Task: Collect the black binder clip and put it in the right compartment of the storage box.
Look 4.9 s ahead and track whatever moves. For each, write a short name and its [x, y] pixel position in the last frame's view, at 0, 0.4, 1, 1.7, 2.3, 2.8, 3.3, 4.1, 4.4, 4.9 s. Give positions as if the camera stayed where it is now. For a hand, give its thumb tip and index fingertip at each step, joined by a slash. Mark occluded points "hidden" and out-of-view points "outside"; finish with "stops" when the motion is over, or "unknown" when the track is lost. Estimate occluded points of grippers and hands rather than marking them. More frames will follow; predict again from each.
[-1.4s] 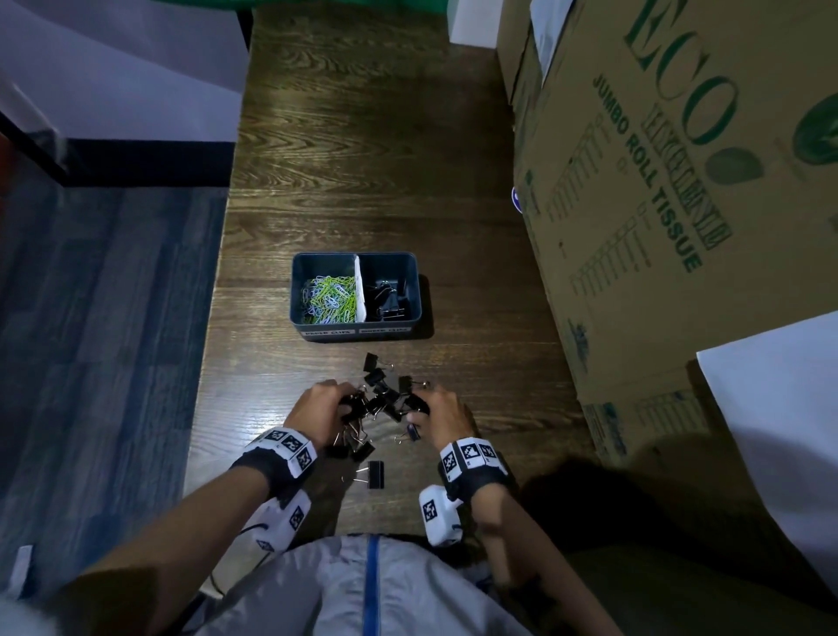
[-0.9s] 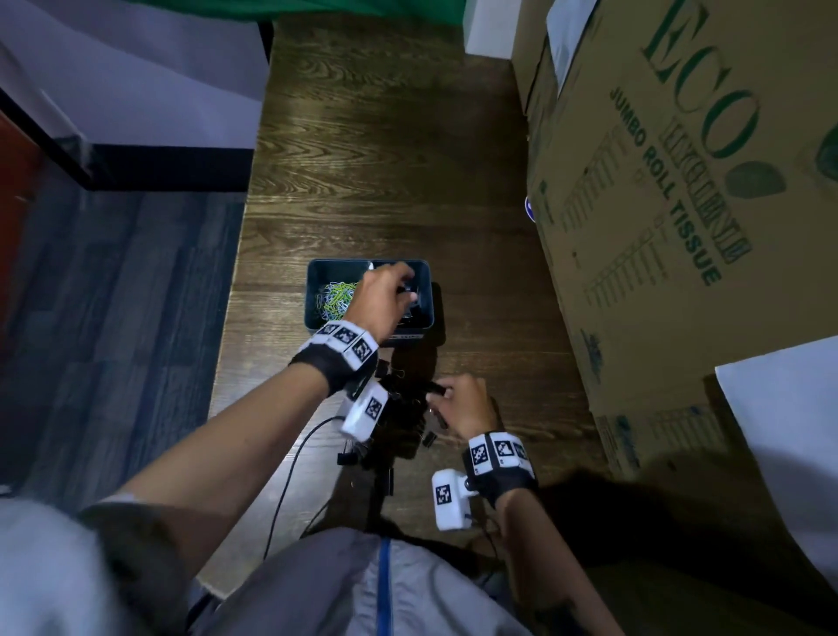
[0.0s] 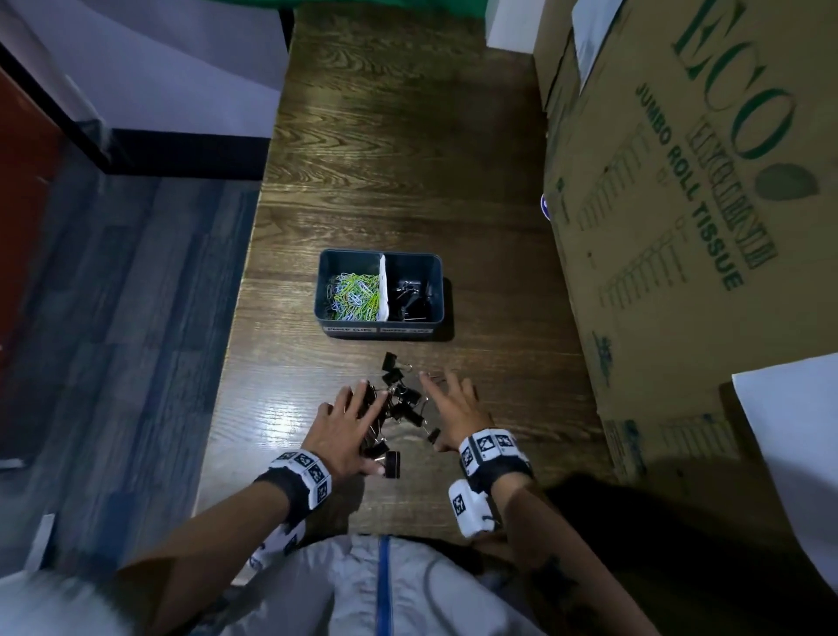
black binder clip: hidden hidden [440, 407] [435, 283] hidden hidden hidden hidden hidden hidden
black binder clip: hidden hidden hidden hidden hidden hidden [425, 401] [436, 282] hidden hidden
pile of black binder clips: [395, 409] [398, 407] [398, 405] [394, 406] [381, 418] [387, 405] [386, 414] [386, 415] [383, 419] [390, 410]
left hand: [385, 470]/[385, 388] [375, 427]/[391, 377] [382, 382]/[383, 385] [381, 344]/[390, 338] [343, 466]/[365, 387] [369, 423]/[384, 391] [367, 398]/[369, 395] [380, 410]/[367, 374] [354, 473]/[367, 390] [365, 422]/[384, 387]
right hand: [443, 450]/[422, 375] [422, 437]/[408, 389] [432, 416]/[433, 407] [421, 288]/[427, 277] [410, 453]/[399, 374] [402, 428]/[395, 389] [421, 405]/[420, 403] [425, 283]/[436, 265] [412, 403]/[411, 368] [399, 440]/[405, 404]

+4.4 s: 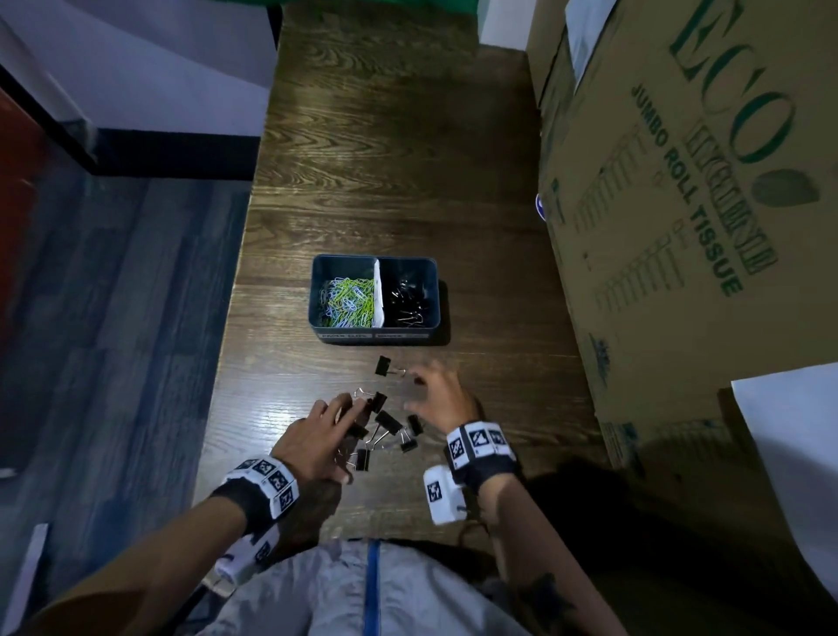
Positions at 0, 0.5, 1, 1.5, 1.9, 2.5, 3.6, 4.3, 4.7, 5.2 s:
black binder clip: hidden hidden [370, 405] [413, 295] hidden hidden hidden hidden hidden hidden
black binder clip: hidden hidden [422, 419] [434, 380] hidden hidden hidden hidden hidden hidden
black binder clip: hidden hidden hidden hidden hidden [389, 430] [423, 308] hidden hidden hidden
small black binder clip: hidden hidden hidden hidden hidden hidden [407, 432] [407, 432] [404, 430] [425, 428]
black binder clip: hidden hidden hidden hidden hidden hidden hidden [360, 415] [382, 423] [385, 433]
black binder clip: hidden hidden hidden hidden hidden hidden hidden hidden [369, 417] [351, 435]
pile of black binder clips: [380, 428] [387, 417] [393, 413] [393, 413] [393, 413] [383, 415] hidden hidden hidden hidden
left hand: [351, 482]/[363, 396] [362, 430]/[380, 394] [364, 421]/[362, 401] [424, 307]/[414, 278] [397, 393]/[392, 356] [366, 421]/[380, 384] [359, 412]/[371, 413] [381, 375]/[386, 370] [366, 438]/[367, 408] [350, 437]/[351, 423]
right hand: [409, 410]/[407, 374] [396, 447]/[402, 410] [411, 431]/[418, 421] [428, 386]/[430, 381] [425, 303]/[437, 284] [400, 443]/[390, 390] [412, 317]/[424, 304] [418, 431]/[407, 399] [411, 436]/[402, 421] [425, 432]/[421, 420]

